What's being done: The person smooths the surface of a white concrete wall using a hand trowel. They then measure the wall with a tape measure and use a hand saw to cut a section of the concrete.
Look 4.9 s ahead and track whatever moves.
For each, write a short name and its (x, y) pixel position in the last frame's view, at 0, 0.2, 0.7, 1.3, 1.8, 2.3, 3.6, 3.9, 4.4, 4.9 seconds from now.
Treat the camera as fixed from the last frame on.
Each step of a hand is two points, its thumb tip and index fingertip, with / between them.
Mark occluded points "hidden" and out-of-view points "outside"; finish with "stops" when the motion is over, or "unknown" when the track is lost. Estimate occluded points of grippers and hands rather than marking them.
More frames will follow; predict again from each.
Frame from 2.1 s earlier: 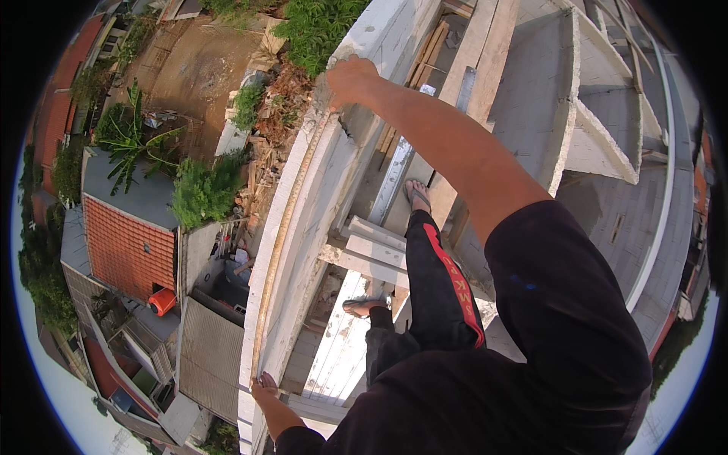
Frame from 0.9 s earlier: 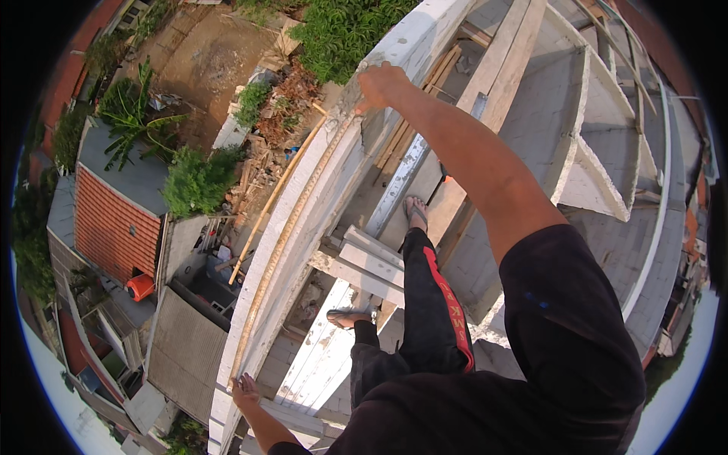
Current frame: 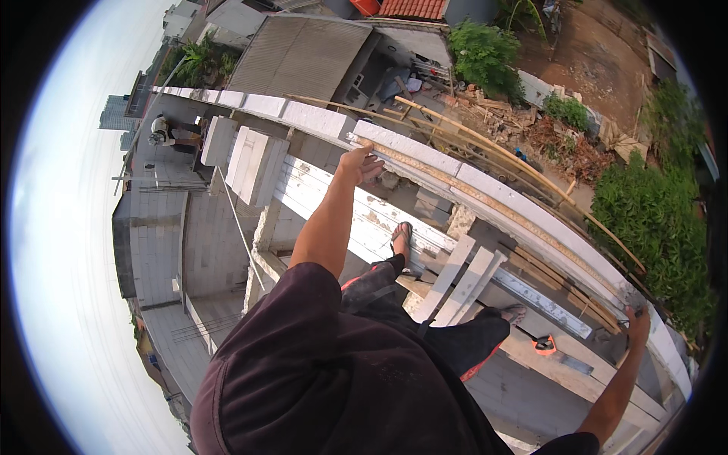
left hand: (371, 145)/(371, 151) (373, 144)/(372, 150) (373, 144)/(373, 152) (368, 145)/(368, 149) (355, 137)/(351, 147) (355, 131)/(352, 141) (370, 146)/(369, 150) (375, 143)/(376, 148) (369, 139)/(369, 144) (357, 134)/(351, 143)

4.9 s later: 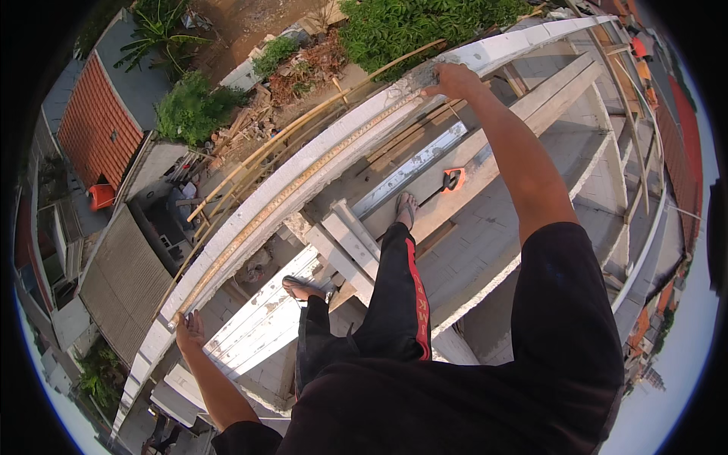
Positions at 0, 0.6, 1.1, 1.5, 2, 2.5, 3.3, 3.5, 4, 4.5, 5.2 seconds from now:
black and yellow tape measure: (439, 76) (432, 71) (435, 69) (447, 61) (442, 65) stops
right hand: (425, 96)/(440, 74) (416, 93)/(433, 77) (423, 88)/(434, 73) (434, 78)/(445, 66) (431, 81)/(443, 72) stops

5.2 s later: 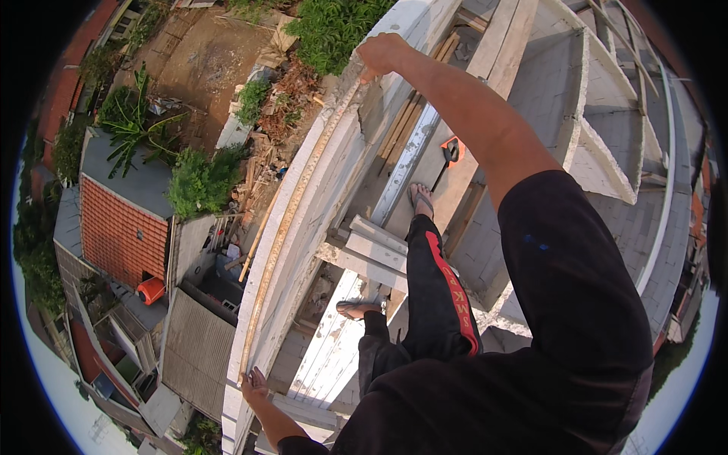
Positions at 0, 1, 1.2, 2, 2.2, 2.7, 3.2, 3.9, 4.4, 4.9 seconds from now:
black and yellow tape measure: (369, 56) (367, 56) (371, 56) (367, 55) (368, 55) (376, 74) (383, 98) (404, 179) (421, 319) (457, 332)
left hand: (237, 372)/(250, 372) (237, 373)/(250, 374) (237, 372)/(250, 372) (236, 373)/(249, 372) (237, 371)/(250, 371) (239, 369)/(249, 368) (239, 370)/(248, 369) (240, 370)/(247, 368) (252, 383)/(259, 378) (259, 389)/(265, 385)
right hand: (365, 79)/(373, 60) (364, 80)/(371, 61) (366, 79)/(373, 60) (366, 80)/(373, 61) (367, 79)/(373, 62) (371, 85)/(377, 63) (376, 102)/(386, 85) (400, 192)/(402, 175) (415, 338)/(418, 319) (450, 347)/(454, 330)

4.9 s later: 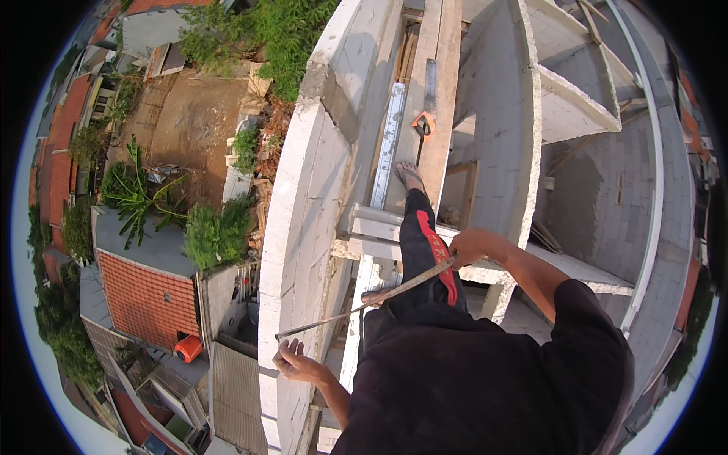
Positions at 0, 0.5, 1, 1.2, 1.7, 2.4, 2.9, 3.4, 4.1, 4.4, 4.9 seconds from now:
black and yellow tape measure: (457, 257) (466, 265) (414, 204) (416, 175) (418, 125) (439, 129) (463, 139) (464, 117) (444, 82) (442, 85) (446, 89)
left hand: (282, 347)/(287, 345) (317, 296)/(317, 294) (311, 102)/(296, 96) (314, 86)/(292, 89) (311, 92)/(293, 93) (315, 96)/(295, 95) (318, 95)/(298, 94) (313, 96)/(295, 94) (297, 94)/(278, 96) (298, 91)/(276, 95) (312, 84)/(293, 86)
right hand: (455, 272)/(456, 259) (452, 277)/(463, 263) (402, 237)/(407, 221) (402, 220)/(406, 204) (409, 180)/(412, 168) (437, 175)/(441, 164) (460, 169)/(471, 166) (458, 136)/(470, 140) (440, 90)/(449, 89) stops

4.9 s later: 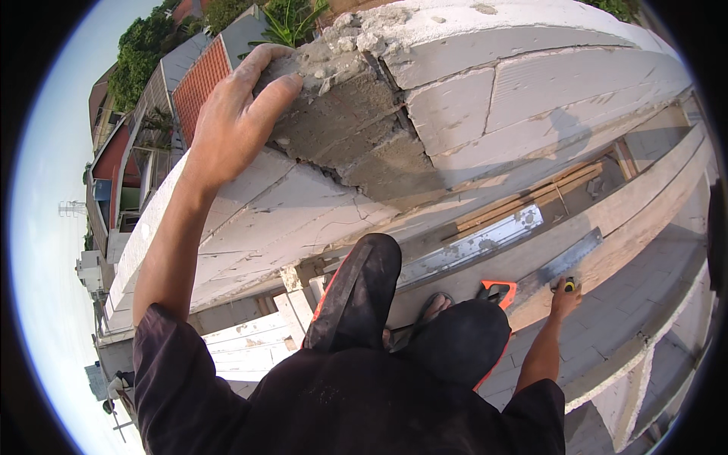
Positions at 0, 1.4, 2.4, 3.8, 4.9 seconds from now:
hand saw with orange handle: (537, 279) (537, 279) (577, 279) (308, 104) (371, 144)
left hand: (288, 82)/(280, 57) (288, 74)/(285, 55) (295, 70)/(288, 52) (263, 82)/(258, 95) (266, 82)/(264, 90)
right hand: (561, 278)/(582, 282) (477, 282)/(494, 281) (536, 319)/(533, 321) (346, 250)/(366, 186) (397, 304)/(420, 260)

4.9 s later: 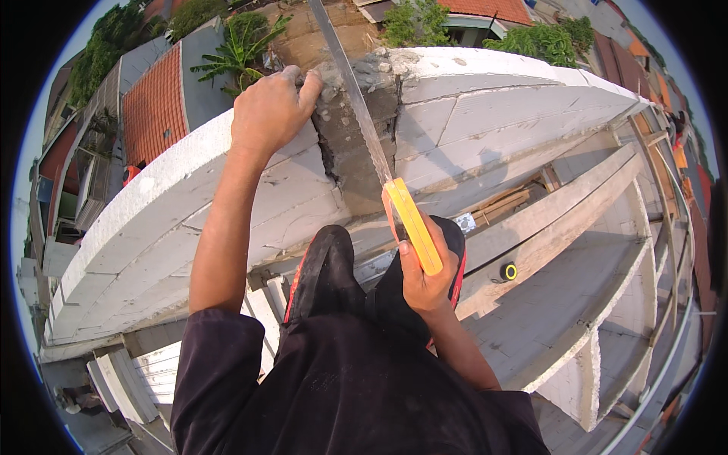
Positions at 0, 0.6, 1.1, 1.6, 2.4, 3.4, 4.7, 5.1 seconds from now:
hand saw with orange handle: (370, 136) (357, 79) (350, 58) (351, 56) (412, 68) (400, 82) (433, 89) (433, 101)
left hand: (314, 74)/(296, 82) (315, 74)/(293, 86) (309, 71)/(294, 87) (310, 71)/(295, 86) (310, 71)/(297, 81) (305, 73)/(292, 83) (331, 79)/(298, 68) (363, 101)/(332, 62)
right hand: (399, 239)/(415, 203) (398, 137)/(401, 111) (382, 118)/(389, 96) (378, 129)/(384, 108) (469, 115)/(445, 106) (474, 125)/(445, 119) (485, 158)/(457, 143) (483, 201)/(469, 182)

